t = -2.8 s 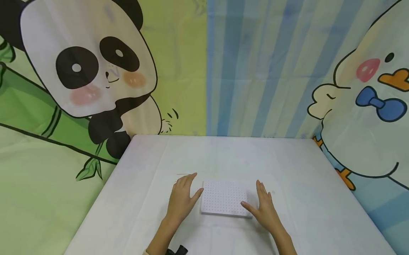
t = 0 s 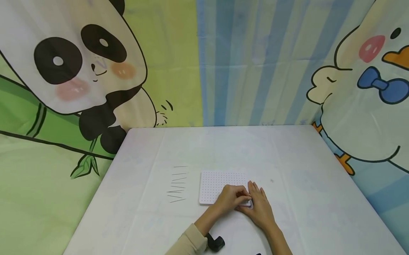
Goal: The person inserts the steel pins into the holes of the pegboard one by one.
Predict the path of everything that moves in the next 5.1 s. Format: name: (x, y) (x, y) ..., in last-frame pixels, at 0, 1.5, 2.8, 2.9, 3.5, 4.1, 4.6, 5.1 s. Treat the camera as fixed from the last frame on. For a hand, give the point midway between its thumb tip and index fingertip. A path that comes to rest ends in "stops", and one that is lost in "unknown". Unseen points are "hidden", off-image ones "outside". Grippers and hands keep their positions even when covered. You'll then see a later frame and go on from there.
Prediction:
thin steel pin: (178, 200) (178, 200) (179, 195) (185, 190) (240, 188) (248, 197) stops
left hand: (249, 199) (179, 194) (183, 194) (189, 190) (239, 188) (248, 196) (248, 197) (240, 195)

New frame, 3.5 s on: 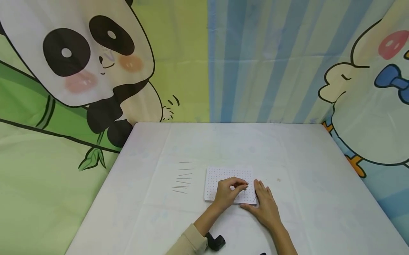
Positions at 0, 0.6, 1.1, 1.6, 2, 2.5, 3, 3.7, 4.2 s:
thin steel pin: (247, 186) (255, 196) stops
thin steel pin: (180, 192) (180, 192) (180, 192) (180, 192) (180, 192) (180, 192) (180, 191) (193, 180) (244, 185)
left hand: (246, 187) (254, 195) (255, 196) (246, 194) (195, 191) (183, 194) (183, 194) (196, 183) (241, 185)

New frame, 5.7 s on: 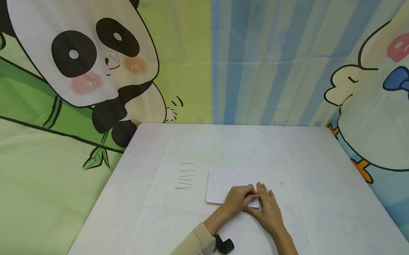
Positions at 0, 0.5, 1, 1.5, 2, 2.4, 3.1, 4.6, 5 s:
thin steel pin: (181, 188) (181, 188) (181, 188) (181, 188) (181, 188) (183, 188) (182, 189) (256, 191) (257, 194)
left hand: (256, 196) (254, 197) (221, 187) (182, 187) (183, 191) (183, 191) (182, 193) (255, 190) (257, 193)

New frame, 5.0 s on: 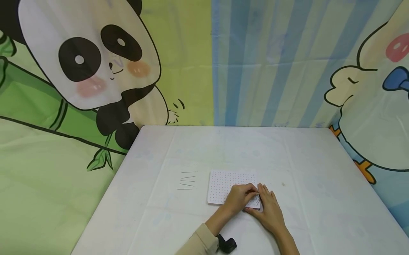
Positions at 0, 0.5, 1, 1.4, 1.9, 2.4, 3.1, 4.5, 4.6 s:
thin steel pin: (185, 189) (185, 189) (185, 189) (185, 188) (184, 188) (184, 188) (189, 182) (256, 188) (257, 189)
left hand: (257, 194) (257, 194) (225, 186) (190, 183) (188, 189) (187, 190) (190, 184) (255, 188) (256, 189)

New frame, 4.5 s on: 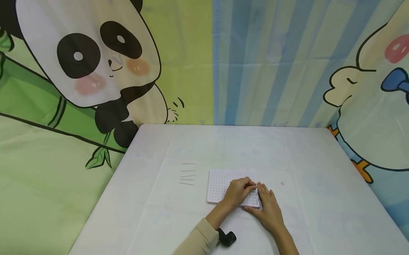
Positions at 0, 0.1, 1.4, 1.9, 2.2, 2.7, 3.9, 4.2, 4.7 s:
thin steel pin: (187, 184) (187, 184) (187, 184) (187, 184) (187, 184) (187, 183) (226, 174) (251, 181) (254, 184)
left hand: (255, 187) (255, 188) (242, 187) (197, 179) (188, 183) (190, 185) (227, 175) (251, 180) (255, 183)

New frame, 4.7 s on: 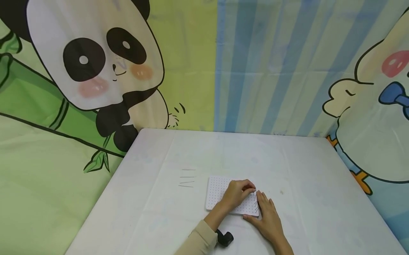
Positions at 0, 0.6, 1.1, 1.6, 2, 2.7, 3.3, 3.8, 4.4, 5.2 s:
thin steel pin: (186, 186) (186, 186) (186, 186) (186, 186) (186, 186) (187, 185) (208, 179) (242, 185) (255, 189) (257, 193)
left hand: (255, 190) (256, 192) (256, 194) (236, 187) (192, 179) (189, 187) (209, 180) (242, 186) (255, 188) (255, 192)

